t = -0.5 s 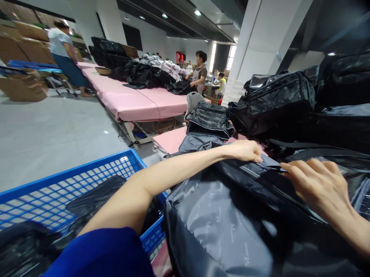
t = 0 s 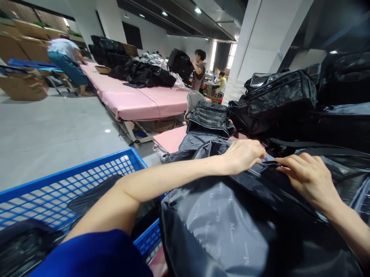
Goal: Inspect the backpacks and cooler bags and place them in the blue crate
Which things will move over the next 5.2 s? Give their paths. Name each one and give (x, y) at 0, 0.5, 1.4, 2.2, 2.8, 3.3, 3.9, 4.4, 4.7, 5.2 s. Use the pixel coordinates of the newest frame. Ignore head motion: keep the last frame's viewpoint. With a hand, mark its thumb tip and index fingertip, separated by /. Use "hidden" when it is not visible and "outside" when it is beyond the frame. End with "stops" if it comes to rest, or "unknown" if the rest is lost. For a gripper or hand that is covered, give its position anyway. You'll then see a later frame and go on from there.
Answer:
black camouflage backpack with gray lining: (249, 215) (254, 221) (244, 207) (240, 203) (237, 205) (244, 207) (240, 218) (244, 224) (244, 229) (244, 232)
small black thread snips: (275, 163) (302, 177) (293, 172) (256, 149) (254, 145) (273, 162) (286, 199) (288, 222) (292, 221) (312, 208)
left hand: (261, 159)/(262, 159) (270, 179)/(266, 165) (231, 144)/(229, 145) (234, 147)/(233, 151) (234, 147)/(231, 150) (235, 144)/(231, 147) (245, 173)/(241, 173) (246, 179)/(247, 179) (273, 193)/(268, 191) (269, 188)/(263, 190)
right hand: (280, 166)/(276, 161) (310, 182)/(308, 174) (289, 177)/(289, 169) (255, 153)/(256, 147) (251, 147)/(252, 144) (278, 164)/(277, 160) (290, 192)/(282, 180) (305, 217)/(287, 211) (301, 217)/(290, 219) (302, 209)/(301, 193)

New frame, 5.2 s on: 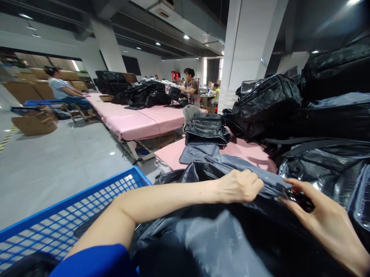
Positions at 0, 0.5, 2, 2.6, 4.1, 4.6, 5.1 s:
black camouflage backpack with gray lining: (237, 229) (234, 230) (223, 220) (229, 217) (225, 218) (226, 220) (230, 225)
small black thread snips: (296, 198) (285, 193) (258, 190) (255, 175) (253, 176) (272, 177) (260, 187)
left hand: (256, 184)/(253, 187) (253, 188)/(249, 191) (241, 179)/(240, 186) (228, 166)/(227, 170) (229, 167)/(228, 172) (244, 188)/(245, 183) (244, 180)/(244, 185)
right hand: (287, 200)/(286, 185) (284, 196)/(284, 190) (260, 190)/(260, 188) (261, 178)/(260, 173) (256, 179)/(254, 175) (268, 182)/(266, 177) (267, 189)/(263, 185)

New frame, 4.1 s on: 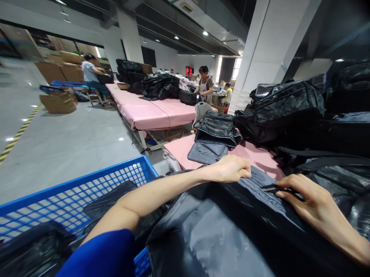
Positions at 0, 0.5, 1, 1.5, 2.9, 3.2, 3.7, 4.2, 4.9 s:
black camouflage backpack with gray lining: (243, 227) (245, 230) (250, 236) (249, 240) (250, 239) (251, 235) (248, 237) stops
small black thread snips: (276, 188) (300, 193) (286, 201) (303, 212) (299, 269) (295, 204) (296, 214) (296, 227) (293, 227)
left hand: (248, 174)/(246, 178) (266, 199)/(266, 193) (267, 190)/(264, 195) (272, 207)/(269, 197) (259, 188)/(256, 207) (254, 198)/(251, 218) stops
right hand: (280, 191)/(278, 187) (294, 198)/(292, 191) (294, 205)/(289, 199) (317, 220)/(310, 212) (297, 234)/(270, 214) (291, 204)/(282, 191) unknown

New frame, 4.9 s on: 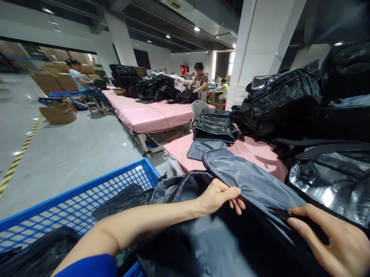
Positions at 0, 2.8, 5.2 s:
black camouflage backpack with gray lining: (240, 227) (240, 233) (289, 209)
small black thread snips: (285, 214) (275, 212) (343, 263)
left hand: (243, 190)/(243, 210) (244, 190)/(243, 209) (222, 161)/(237, 150)
right hand: (293, 223)/(290, 213) (279, 216)/(280, 216) (329, 227)/(311, 213)

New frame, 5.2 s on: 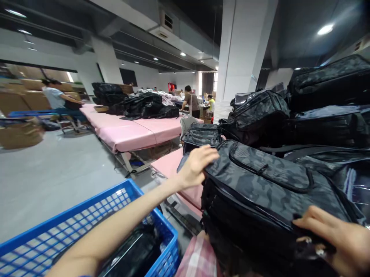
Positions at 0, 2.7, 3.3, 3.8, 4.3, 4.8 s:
black camouflage backpack with gray lining: (269, 208) (255, 218) (249, 194) (249, 196) (255, 186) (255, 183)
small black thread snips: (312, 248) hidden (306, 221) (255, 218) (349, 197) (300, 205)
left hand: (210, 171)/(223, 160) (282, 187)/(275, 174) (228, 147)/(219, 150) (225, 148)/(216, 146) (248, 189)/(251, 181) (243, 177)/(247, 179)

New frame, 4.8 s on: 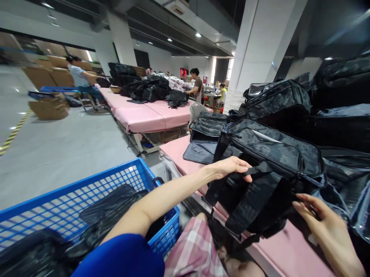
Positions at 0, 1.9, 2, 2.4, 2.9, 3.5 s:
black camouflage backpack with gray lining: (263, 178) (255, 168) (255, 167) (249, 169) stops
small black thread snips: (309, 208) hidden (270, 173) (240, 160) (241, 160) (237, 161)
left hand: (251, 171)/(254, 173) (237, 162)/(236, 160) (235, 162)/(235, 160) (234, 161)/(234, 161) (233, 163)/(235, 162) (235, 164)/(233, 162)

